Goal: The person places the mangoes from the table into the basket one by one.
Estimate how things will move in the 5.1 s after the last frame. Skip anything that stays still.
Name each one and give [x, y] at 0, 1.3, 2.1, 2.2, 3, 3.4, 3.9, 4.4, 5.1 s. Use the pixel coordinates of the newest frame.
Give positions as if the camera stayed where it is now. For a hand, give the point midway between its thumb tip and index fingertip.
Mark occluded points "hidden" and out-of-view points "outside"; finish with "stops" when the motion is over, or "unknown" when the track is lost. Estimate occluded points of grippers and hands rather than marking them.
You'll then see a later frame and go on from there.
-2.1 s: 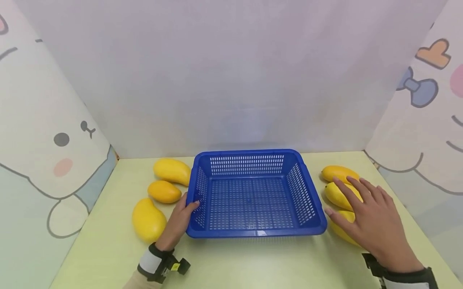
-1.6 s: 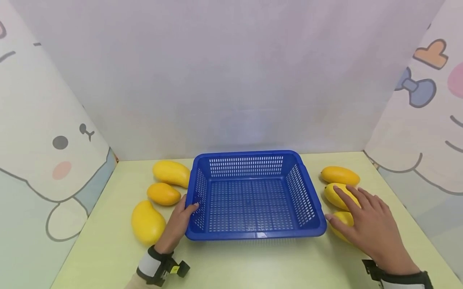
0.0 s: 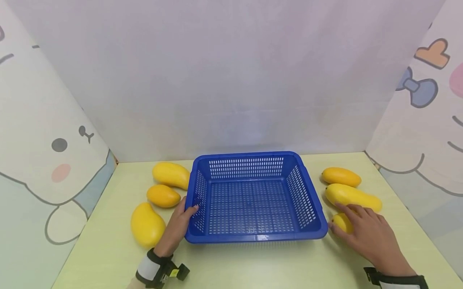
large yellow mango: [362, 231] [360, 230] [363, 228] [363, 228] [371, 222] [372, 212] [361, 201] [350, 194] [328, 187]
right hand: [334, 214] [333, 223] [335, 221] [335, 220] [337, 212] [336, 205] [324, 196] [318, 193] [301, 189]

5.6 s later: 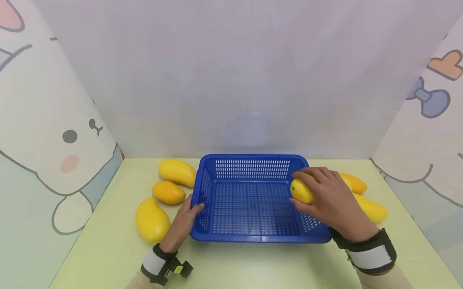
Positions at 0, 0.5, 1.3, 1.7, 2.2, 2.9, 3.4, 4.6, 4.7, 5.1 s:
large yellow mango: [321, 187] [307, 182] [279, 177] [268, 175] [252, 180] [239, 183] [234, 187] [231, 195] stops
right hand: [295, 189] [281, 185] [256, 185] [246, 184] [232, 191] [222, 195] [219, 201] [219, 211] stops

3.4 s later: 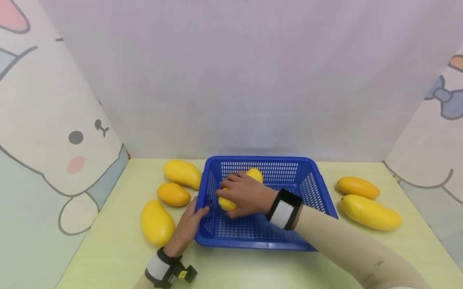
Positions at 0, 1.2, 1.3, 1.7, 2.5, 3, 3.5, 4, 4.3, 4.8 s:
large yellow mango: [240, 190] [237, 198] [237, 199] [236, 200] [234, 200] stops
right hand: [225, 204] [224, 214] [224, 215] [223, 217] [224, 218] [224, 220] [225, 221] [225, 222] [224, 221] [222, 216]

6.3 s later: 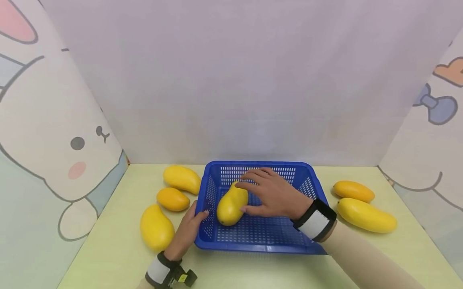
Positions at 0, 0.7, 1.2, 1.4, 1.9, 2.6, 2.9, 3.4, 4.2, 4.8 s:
right hand: [242, 197] [255, 192] [266, 191] [271, 190] [286, 191] [305, 189] [309, 191] [315, 193] [318, 194] [342, 186]

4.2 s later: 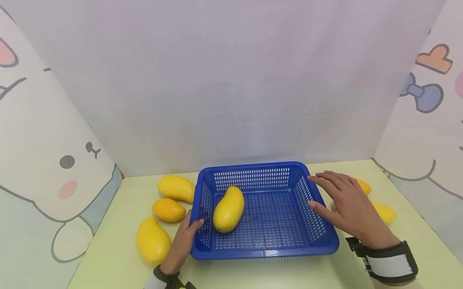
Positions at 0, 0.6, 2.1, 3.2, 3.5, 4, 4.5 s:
right hand: [312, 192] [336, 182] [348, 195] [346, 200] [346, 201] [343, 203] [341, 204]

